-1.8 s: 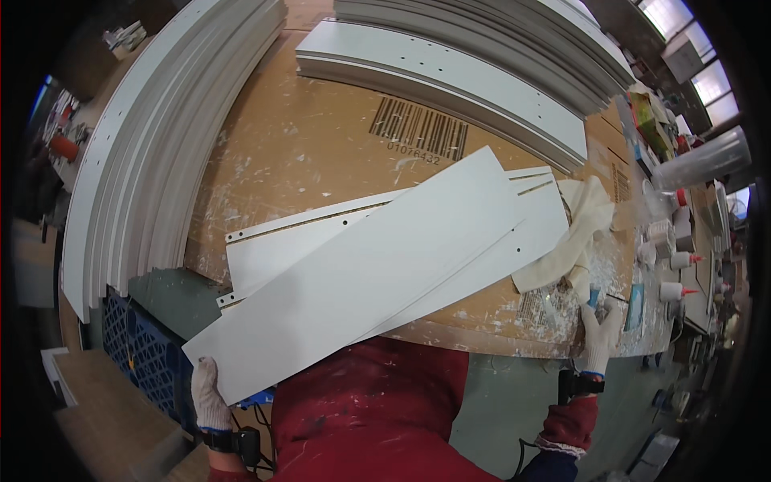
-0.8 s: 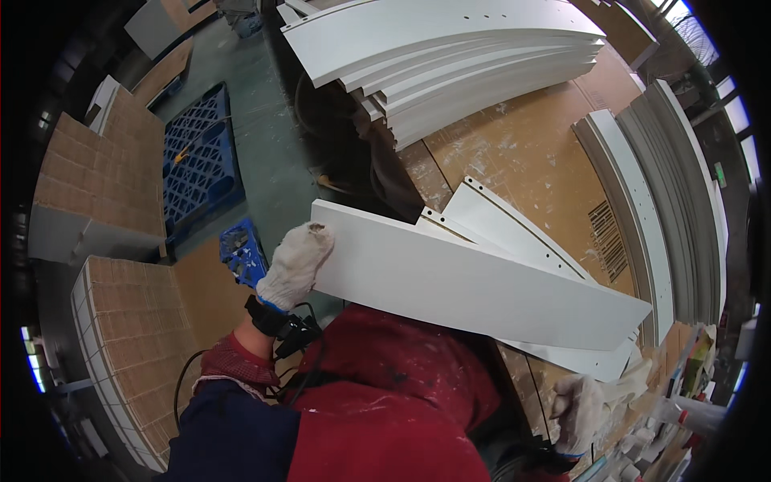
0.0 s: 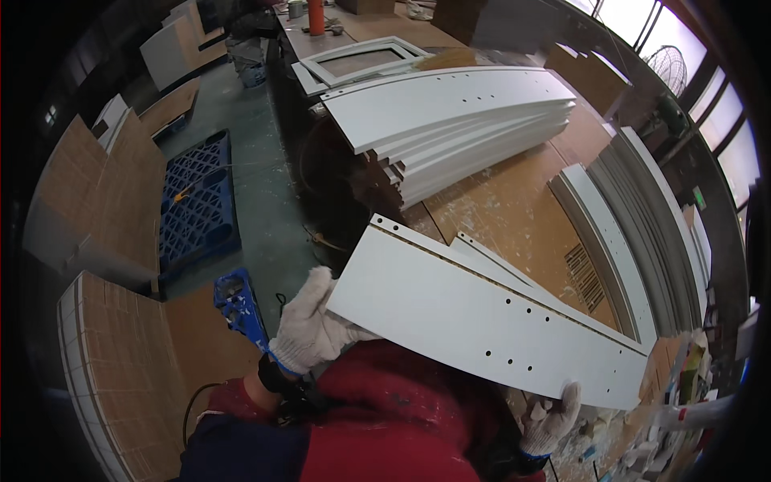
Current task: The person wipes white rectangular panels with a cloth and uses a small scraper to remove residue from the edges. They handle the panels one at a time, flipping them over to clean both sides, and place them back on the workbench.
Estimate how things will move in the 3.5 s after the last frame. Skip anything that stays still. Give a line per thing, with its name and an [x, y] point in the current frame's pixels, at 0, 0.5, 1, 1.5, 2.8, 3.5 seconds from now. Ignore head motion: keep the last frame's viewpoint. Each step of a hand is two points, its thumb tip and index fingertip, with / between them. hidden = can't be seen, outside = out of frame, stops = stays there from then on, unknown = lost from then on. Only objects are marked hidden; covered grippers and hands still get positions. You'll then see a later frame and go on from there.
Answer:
white rectangular panel: [500, 325] [509, 251] [444, 95] [467, 77] [501, 79] [501, 79]
white rectangular panel: [506, 342] [506, 342] [506, 342] [506, 342] [523, 361] [497, 357]
cream wiping cloth: [602, 419] [602, 419] [602, 419] [602, 419] [513, 317] [545, 346]
left hand: [327, 281]/[370, 275] [333, 275]/[367, 262] [340, 102]/[347, 97] [356, 93]/[346, 131] [403, 311]/[395, 305] [385, 311]/[381, 298]
right hand: [578, 381]/[565, 375] [613, 279]/[583, 292] [562, 327]/[549, 339] [564, 395]/[555, 398] [496, 347]/[507, 322] [526, 362]/[540, 341]

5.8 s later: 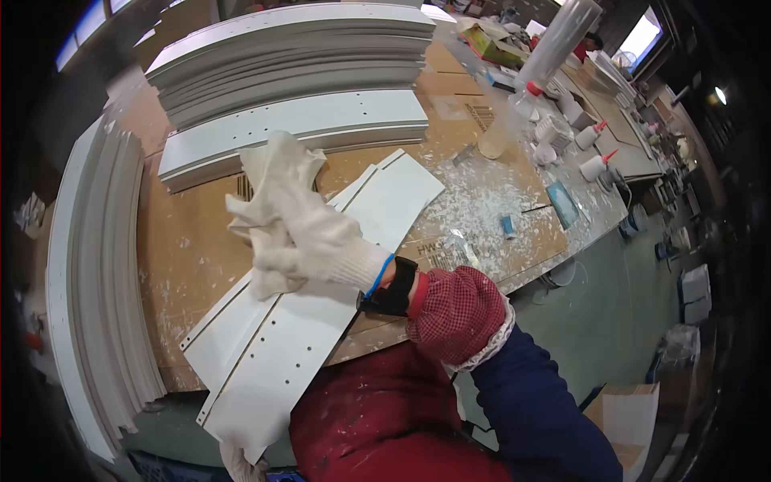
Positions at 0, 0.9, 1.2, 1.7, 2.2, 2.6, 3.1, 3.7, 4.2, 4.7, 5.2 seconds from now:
white rectangular panel: [307, 325] [300, 334] [309, 341] hidden hidden hidden [330, 342] [333, 333] [337, 329] [344, 335] [286, 373]
small blue block: [508, 225] [508, 225] [484, 215] [414, 212] [411, 218] [432, 213] [485, 212] stops
metal scraper blade: [466, 257] [466, 257] [466, 257] [466, 257] [466, 257] [466, 257] [466, 257] [460, 254] [271, 304] [369, 164] [313, 229]
left hand: [244, 452]/[234, 427] [203, 464]/[210, 461] [195, 454]/[212, 449] unknown
right hand: [272, 250]/[268, 206] [496, 237]/[510, 224] [486, 227]/[488, 203] [428, 210]/[421, 202] [423, 217]/[420, 212] [443, 216]/[438, 205] [505, 222]/[512, 205] [467, 263]/[472, 262] [302, 308]/[290, 299] [378, 173]/[383, 167] [324, 237]/[326, 230]

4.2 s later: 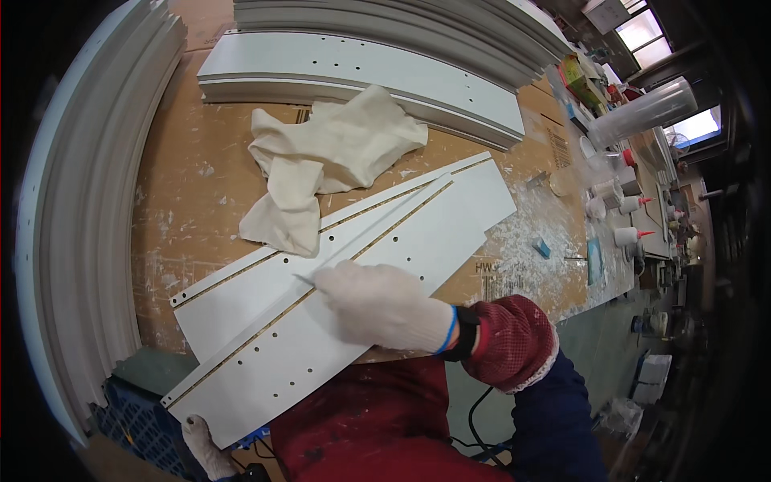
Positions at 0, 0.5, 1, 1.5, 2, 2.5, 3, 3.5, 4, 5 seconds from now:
white rectangular panel: [343, 304] [349, 313] [293, 354] [293, 347] [296, 338] [286, 353] [304, 314] [303, 300] [300, 283] [328, 279]
metal scraper blade: [307, 281] [461, 156] [381, 212] [219, 463] [246, 430] [287, 379] [394, 342] [402, 350] [374, 337] [440, 121]
left hand: [192, 411]/[197, 410] [200, 419]/[207, 419] [204, 415]/[214, 404] [197, 434]/[218, 405] [253, 438]/[225, 401] [219, 439]/[201, 402] [228, 428]/[212, 414] [213, 458]/[203, 435] [207, 430]/[213, 414] [231, 432]/[226, 418]
right hand: [345, 295]/[331, 279] [466, 170]/[470, 164] [393, 220]/[396, 212] [213, 447]/[208, 439] [206, 420]/[205, 414] [309, 374]/[308, 370] [398, 333]/[394, 333] [404, 344]/[394, 337] [385, 349]/[379, 338] [447, 127]/[449, 121]

